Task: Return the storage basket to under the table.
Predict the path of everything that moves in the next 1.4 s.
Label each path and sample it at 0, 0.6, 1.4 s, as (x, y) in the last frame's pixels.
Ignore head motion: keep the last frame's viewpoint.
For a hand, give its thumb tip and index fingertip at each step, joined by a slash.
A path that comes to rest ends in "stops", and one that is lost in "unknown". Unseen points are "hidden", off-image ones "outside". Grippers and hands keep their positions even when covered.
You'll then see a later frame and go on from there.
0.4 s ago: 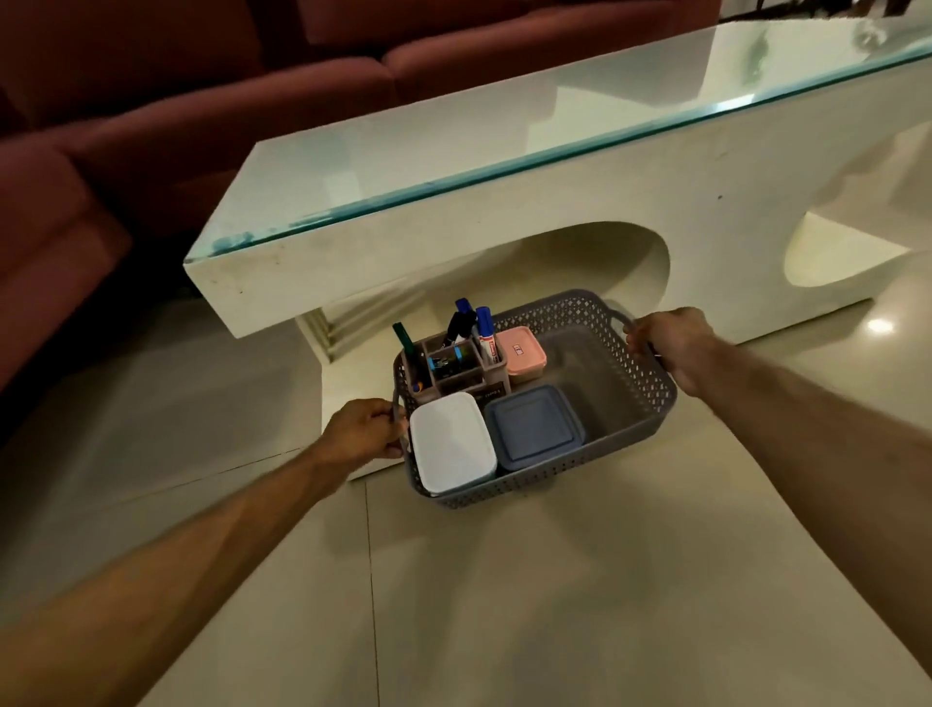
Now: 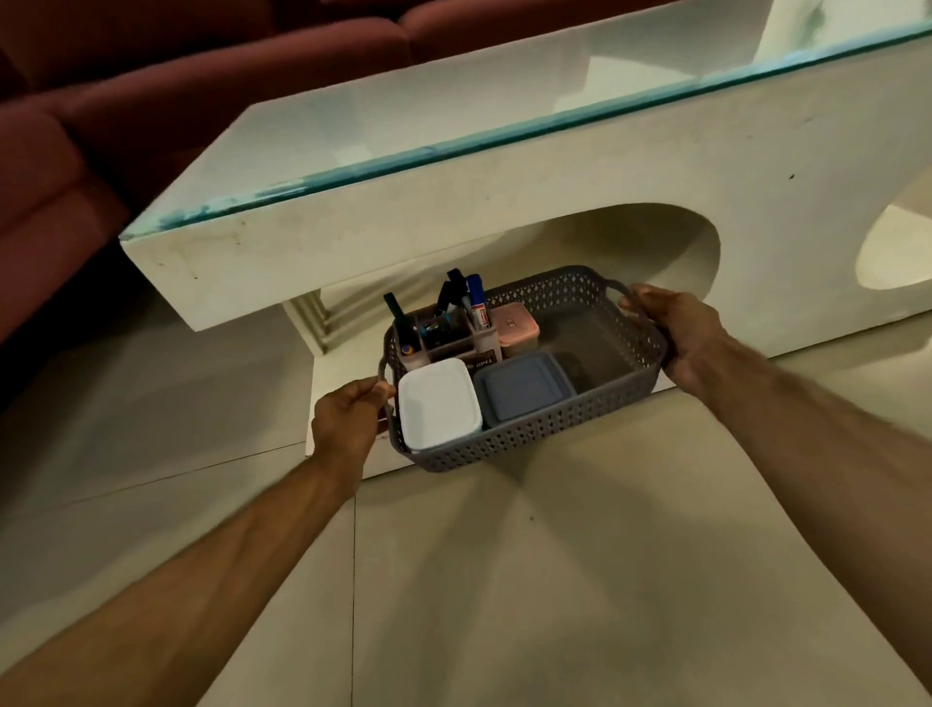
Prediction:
gray perforated storage basket with containers and pens: (521, 369) (515, 365) (491, 332)
left hand: (382, 390)/(391, 389) (414, 420)/(421, 433) (366, 409)/(399, 397)
right hand: (633, 302)/(623, 298) (645, 357)/(646, 372) (611, 359)/(603, 341)

